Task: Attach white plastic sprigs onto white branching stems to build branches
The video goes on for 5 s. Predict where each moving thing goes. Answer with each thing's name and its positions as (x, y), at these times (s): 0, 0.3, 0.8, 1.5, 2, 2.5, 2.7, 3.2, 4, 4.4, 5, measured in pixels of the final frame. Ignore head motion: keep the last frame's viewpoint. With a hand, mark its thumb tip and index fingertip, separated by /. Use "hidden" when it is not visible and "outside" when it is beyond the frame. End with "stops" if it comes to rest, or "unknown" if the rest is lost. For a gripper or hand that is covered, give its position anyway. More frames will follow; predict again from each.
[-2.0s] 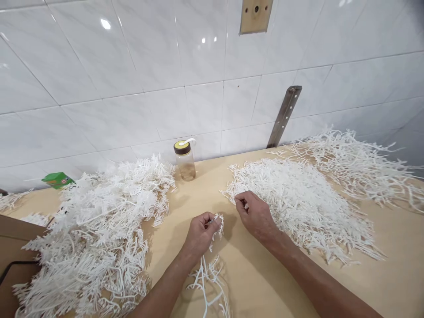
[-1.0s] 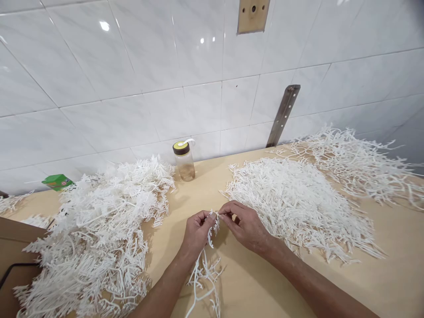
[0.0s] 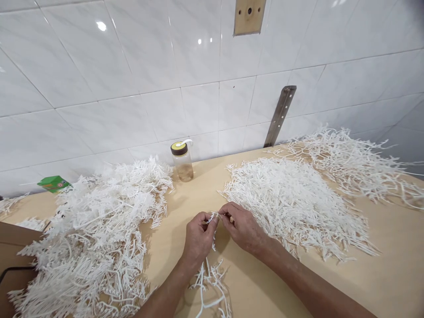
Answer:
white branching plastic stem: (209, 272) (208, 270) (207, 272) (207, 271) (211, 275) (202, 271) (203, 272) (206, 274) (213, 280) (213, 276) (197, 271)
left hand: (219, 217)/(216, 226) (219, 217)/(214, 226) (218, 216)/(215, 225) (218, 215)/(213, 226) (221, 218)/(216, 229) (213, 212)/(211, 223) (213, 212)/(211, 222) (214, 213)/(212, 224) (215, 216)/(214, 226) (211, 213)/(208, 223) (206, 208)/(203, 218)
right hand: (224, 216)/(220, 218) (222, 216)/(220, 218) (254, 189)/(254, 187) (222, 218)/(219, 222) (227, 219)/(226, 225) (250, 195)/(247, 195) (225, 213)/(222, 215) (219, 220)/(217, 222) (220, 225)/(221, 230) (219, 233)/(219, 235) (249, 193)/(247, 195)

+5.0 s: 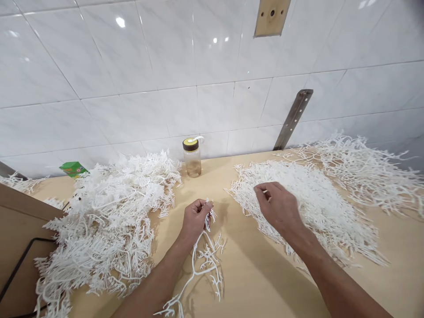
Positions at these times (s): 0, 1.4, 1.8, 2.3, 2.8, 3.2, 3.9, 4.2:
white branching plastic stem: (202, 259) (215, 255) (215, 258) (206, 272) (204, 271) (211, 265) (211, 264) (214, 265)
left hand: (213, 202)/(209, 211) (220, 207)/(216, 214) (221, 207)/(217, 214) (222, 210)/(217, 215) (223, 213)/(217, 215) (215, 204)/(213, 209) stops
right hand: (257, 191)/(254, 193) (220, 212)/(221, 220) (220, 217)/(222, 221) (222, 220)/(224, 222) (223, 223)/(224, 224) (221, 229)/(223, 229) (220, 217)/(221, 214) (218, 217)/(219, 220)

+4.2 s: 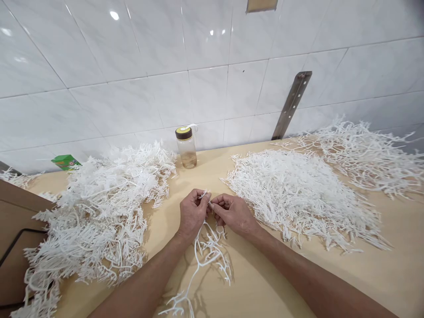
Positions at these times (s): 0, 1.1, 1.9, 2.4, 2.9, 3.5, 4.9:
white branching plastic stem: (206, 252) (197, 251) (189, 244) (213, 210) (225, 206) (216, 191) hidden
left hand: (211, 193)/(208, 200) (206, 189)/(203, 198) (192, 183)/(192, 191) (189, 180)/(194, 188) (216, 196)/(217, 197) (193, 183)/(204, 185) (203, 196)/(206, 194)
right hand: (211, 205)/(212, 208) (248, 182)/(249, 182) (192, 256)/(193, 215) unknown

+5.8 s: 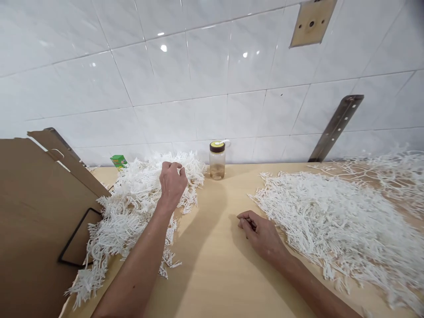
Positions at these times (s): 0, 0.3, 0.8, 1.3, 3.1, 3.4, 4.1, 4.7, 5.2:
white plastic branch with leafy sprigs: hidden hidden (171, 172) (154, 158) (137, 153) (138, 144) (209, 237) (210, 238) (224, 209)
left hand: (181, 169)/(181, 168) (189, 173)/(184, 159) (168, 155)/(166, 157) (131, 121)/(132, 126) (94, 117)/(103, 110) (127, 111)/(127, 111) (226, 266)/(246, 249) (193, 206)/(197, 210) (154, 169)/(151, 168)
right hand: (243, 221)/(239, 222) (243, 221)/(239, 221) (242, 221)/(238, 221) (241, 221)/(239, 222) (241, 222)/(238, 222) (240, 222)/(239, 222) (227, 251)/(219, 228) (238, 228)/(231, 217) (262, 211)/(259, 211)

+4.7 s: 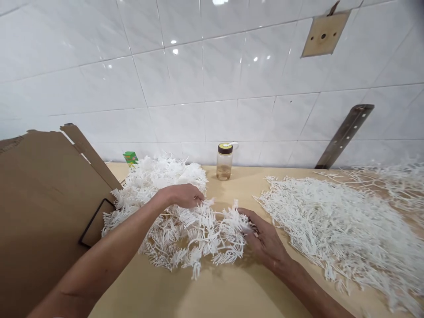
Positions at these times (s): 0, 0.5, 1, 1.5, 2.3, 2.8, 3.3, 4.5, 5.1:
white plastic branch with leafy sprigs: (217, 231) (231, 206) (216, 222) (204, 219) (228, 224) (274, 220) (321, 222) (371, 208) (265, 216)
white plastic branch with leafy sprigs: hidden hidden hidden hidden (200, 221) (221, 232) (227, 240) (196, 224) (178, 185)
left hand: (202, 201)/(205, 205) (165, 165)/(162, 164) (160, 153)/(155, 157) (155, 156)/(146, 140) (176, 166)/(174, 167) (170, 175)/(170, 162) (151, 169)/(151, 160) (186, 200)/(187, 204) (167, 182)/(169, 177)
right hand: (244, 223)/(237, 213) (267, 208)/(265, 209) (250, 231)/(255, 235) (208, 202)/(205, 195) (231, 212)/(232, 221) (286, 200)/(285, 209) (331, 192)/(333, 203) (370, 177)/(361, 181) (271, 206)/(270, 212)

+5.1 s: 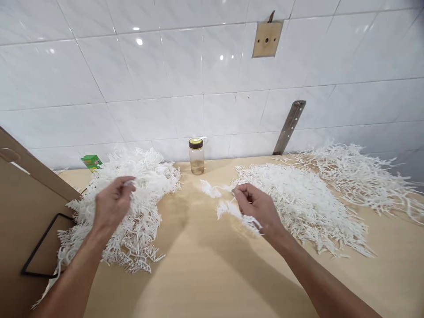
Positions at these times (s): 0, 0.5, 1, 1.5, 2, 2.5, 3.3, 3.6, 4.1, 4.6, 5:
white plastic branch with leafy sprigs: (231, 203) (223, 223) (222, 225) (220, 221) (218, 217) (222, 214) (218, 210) (216, 209) (218, 207) stops
left hand: (134, 186)/(136, 180) (174, 193)/(179, 184) (216, 218)/(222, 210) (201, 209)/(210, 213) (213, 214)/(217, 213) (217, 214)/(222, 211) (218, 220)/(222, 222) (219, 218)/(220, 221) (217, 207)/(216, 219) (224, 219)/(224, 221) (233, 218)/(229, 222)
right hand: (234, 194)/(235, 199) (220, 218)/(222, 227) (223, 217)/(219, 208) (218, 228)/(207, 213) (237, 204)/(230, 201) (246, 206)/(243, 211) (244, 224)/(246, 231) (243, 210)/(238, 209) (241, 210)/(237, 213) (240, 219)/(236, 223) (238, 225)/(239, 235)

